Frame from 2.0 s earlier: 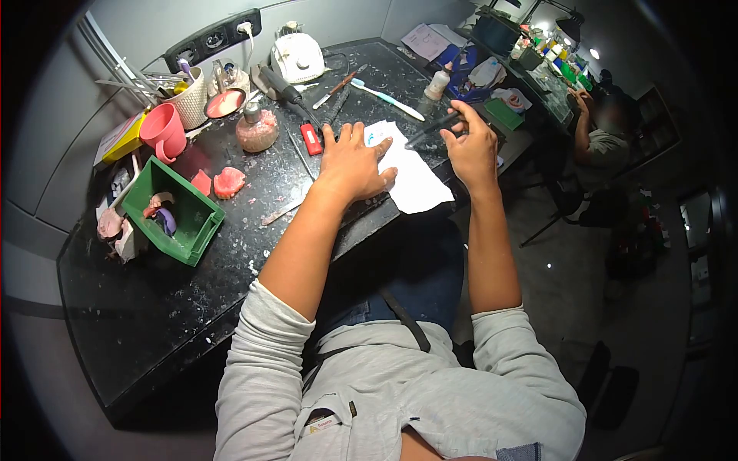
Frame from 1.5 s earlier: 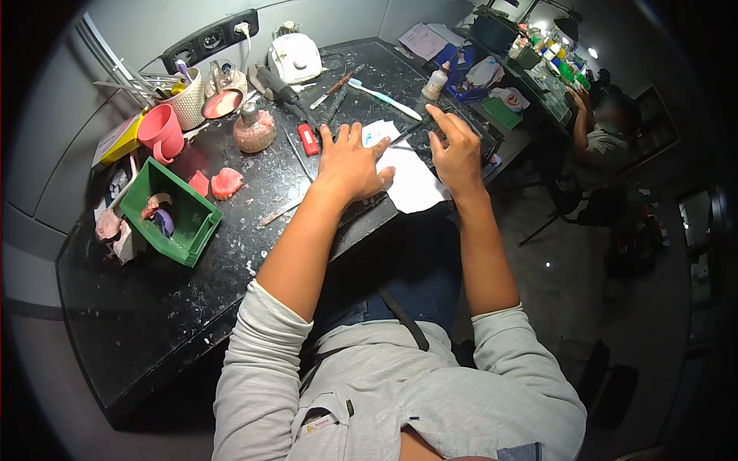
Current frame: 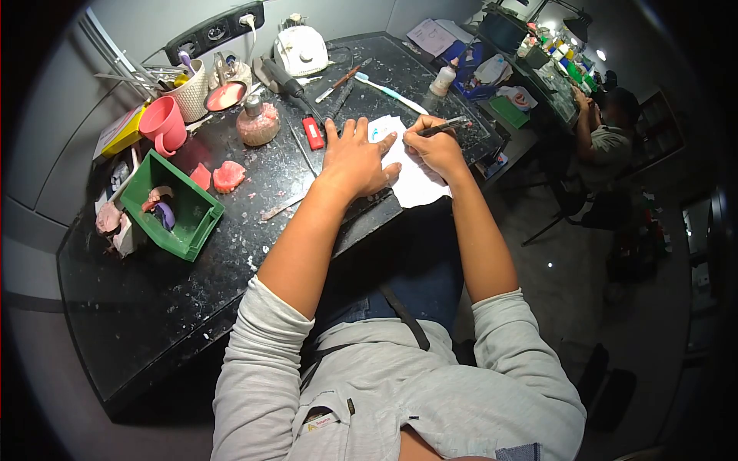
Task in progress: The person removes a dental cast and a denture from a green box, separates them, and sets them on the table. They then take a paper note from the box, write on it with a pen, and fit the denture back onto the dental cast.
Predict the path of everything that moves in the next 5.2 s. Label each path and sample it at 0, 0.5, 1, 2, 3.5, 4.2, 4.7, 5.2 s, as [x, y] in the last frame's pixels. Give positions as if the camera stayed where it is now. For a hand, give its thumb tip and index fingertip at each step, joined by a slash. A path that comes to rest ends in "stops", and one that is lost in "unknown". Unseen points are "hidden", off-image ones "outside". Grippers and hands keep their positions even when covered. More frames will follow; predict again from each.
black and silver pen: [439, 127] [465, 156] [468, 210] [464, 216] [493, 177] [505, 166] [511, 143] [511, 142]
white paper note: [407, 166] [409, 165] [406, 168] [404, 168] [406, 137] stops
right hand: [405, 132]/[409, 136] [428, 138]/[425, 135] [435, 193]/[447, 177] [431, 202]/[441, 185] [456, 147]/[459, 137] [463, 126]/[465, 116] [469, 96]/[469, 86] [467, 91]/[470, 82]

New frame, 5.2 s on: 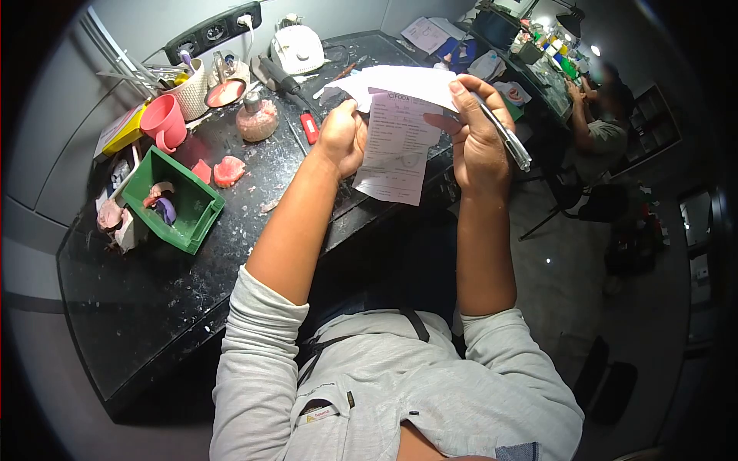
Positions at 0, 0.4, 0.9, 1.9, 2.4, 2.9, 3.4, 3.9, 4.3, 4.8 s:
black and silver pen: [502, 130] [510, 119] [499, 129] [446, 158] [454, 135] [465, 141] [458, 140] stops
white paper note: [398, 124] [406, 113] [394, 117] [395, 153] [392, 134] [387, 128] stops
left hand: [352, 89]/[390, 94] [376, 79]/[335, 75] [380, 90]/[384, 87] [346, 90]/[316, 70] [404, 165]/[402, 144] [397, 160]/[399, 137] [406, 164]/[409, 142] [406, 164]/[410, 145] [406, 164]/[409, 144] [412, 172]/[409, 144]
right hand: [458, 83]/[460, 75] [467, 76]/[472, 68] [460, 80]/[467, 71] [410, 170]/[418, 137] [424, 116]/[431, 105] [432, 121]/[423, 126] [422, 134]/[431, 140] stops

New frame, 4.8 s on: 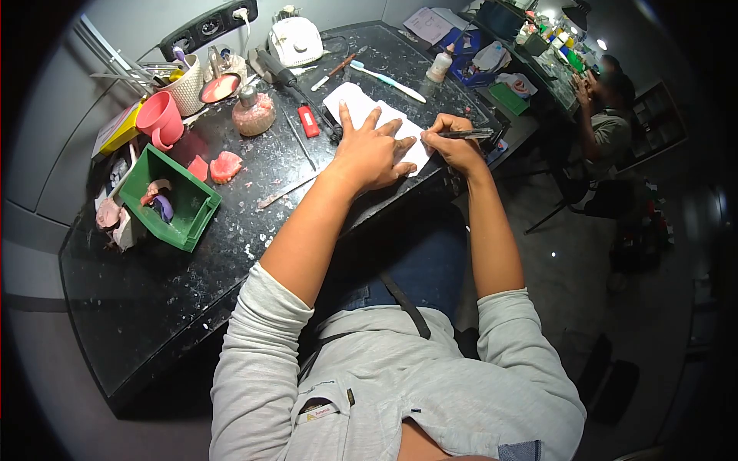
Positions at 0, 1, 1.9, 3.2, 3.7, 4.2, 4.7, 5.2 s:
green plastic box: [168, 198] [168, 198] [168, 198] [168, 198] [168, 198] [179, 231] stops
left hand: [413, 166]/[410, 136] [414, 166]/[412, 136] [413, 166]/[411, 136] [406, 218]/[398, 183] [245, 228]/[220, 197] [242, 280]/[232, 275] [95, 271]/[82, 269] [115, 236]/[116, 234]
right hand: [423, 131]/[432, 135] [424, 134]/[434, 138] [428, 126]/[436, 132] [451, 131]/[459, 120] [406, 160]/[426, 127] [419, 152]/[427, 126] [416, 130]/[418, 114] [423, 130]/[425, 116]

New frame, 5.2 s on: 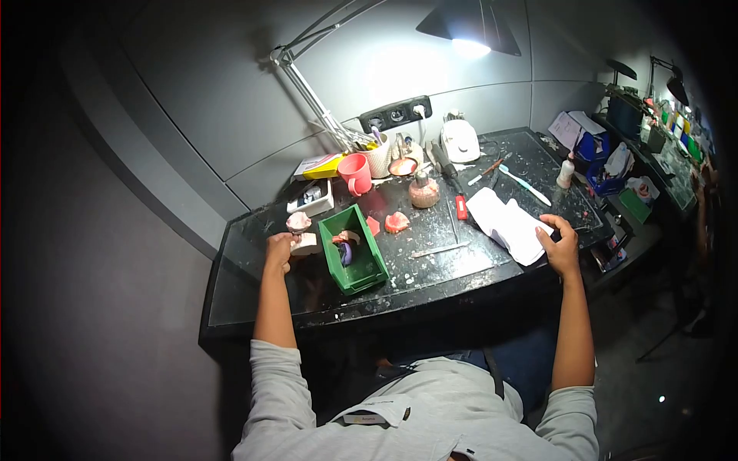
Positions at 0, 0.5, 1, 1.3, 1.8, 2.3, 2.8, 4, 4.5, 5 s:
dental cast on hinged articulator: [301, 234] [305, 275] [359, 322] [371, 321] [408, 330] [422, 314] [427, 304] [424, 314] [386, 244] [385, 197]
pink denture: [397, 222] [397, 222] [393, 223] [421, 221] [506, 295] [521, 306] [529, 295] [555, 311] [574, 313] [577, 320]
left hand: [296, 233]/[297, 232] [293, 269]/[297, 262] [346, 312]/[349, 303] [359, 312]/[364, 302] [398, 319]/[405, 306] [418, 302]/[424, 290] [426, 288]/[430, 279] [420, 300]/[421, 286] [387, 230]/[387, 217] [382, 182]/[385, 172]
right hand: [539, 227]/[543, 216] [521, 223]/[527, 205] [393, 226]/[389, 217] [423, 210]/[421, 208] [513, 283]/[509, 274] [529, 293]/[525, 284] [546, 292]/[521, 273] [566, 316]/[543, 284] [579, 311]/[571, 290] [584, 314]/[574, 306]

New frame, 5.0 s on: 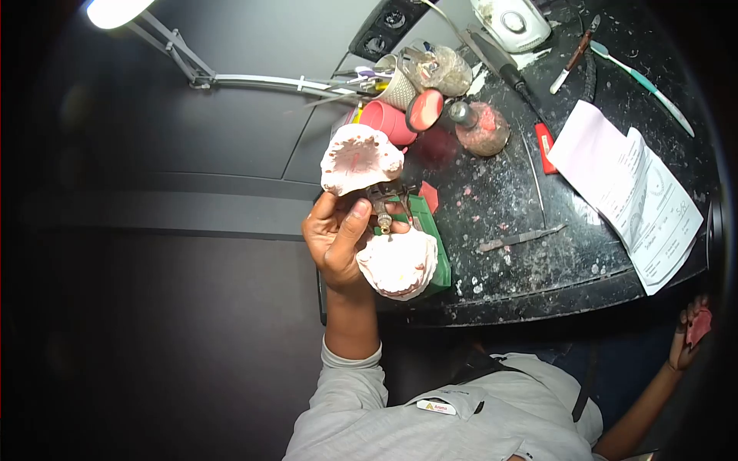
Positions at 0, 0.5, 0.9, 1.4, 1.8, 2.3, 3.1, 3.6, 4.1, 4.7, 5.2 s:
dental cast on hinged articulator: [381, 212] [388, 190] [387, 191] [385, 184] [387, 176] [385, 168] [442, 268] [498, 383] hidden hidden hidden
pink denture: [698, 326] [683, 328] [676, 320] [665, 312] [666, 306] [667, 301] [668, 298] [669, 296] [667, 308] [671, 292] [672, 294]
left hand: [361, 197]/[365, 169] [369, 180]/[371, 156] [369, 183]/[368, 158] [362, 176]/[367, 152] [369, 166]/[375, 151] [365, 158]/[371, 152] [428, 258]/[427, 219] [496, 370]/[526, 373] unknown

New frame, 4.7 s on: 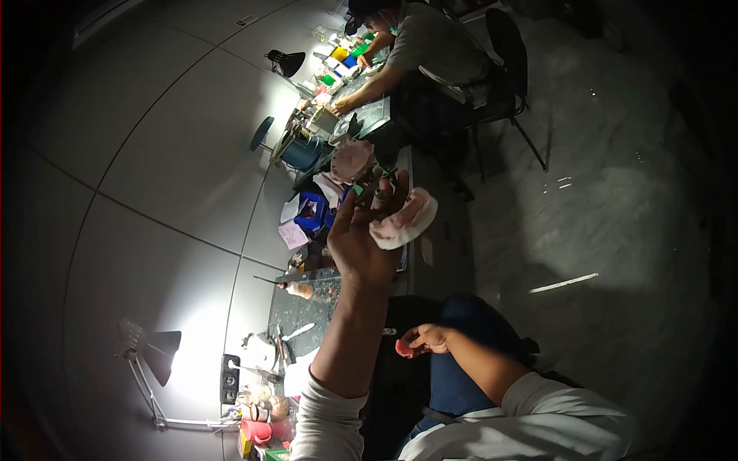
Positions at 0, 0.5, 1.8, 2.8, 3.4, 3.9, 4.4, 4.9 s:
dental cast on hinged articulator: [378, 190] [401, 202] [288, 428] [304, 427] [304, 429] stops
pink denture: [405, 347] [403, 347] [410, 346] [411, 346] [416, 343] [344, 413] [306, 411] [275, 420]
left hand: [349, 194]/[375, 171] [361, 199]/[387, 184] [271, 425]/[274, 415] [289, 425]/[295, 415] stops
right hand: [407, 344]/[400, 340] [406, 342]/[399, 340] [407, 344]/[405, 343] [407, 344]/[403, 341] [409, 340]/[406, 337] [338, 408]/[334, 399] [302, 407]/[296, 400] [273, 415]/[264, 411]

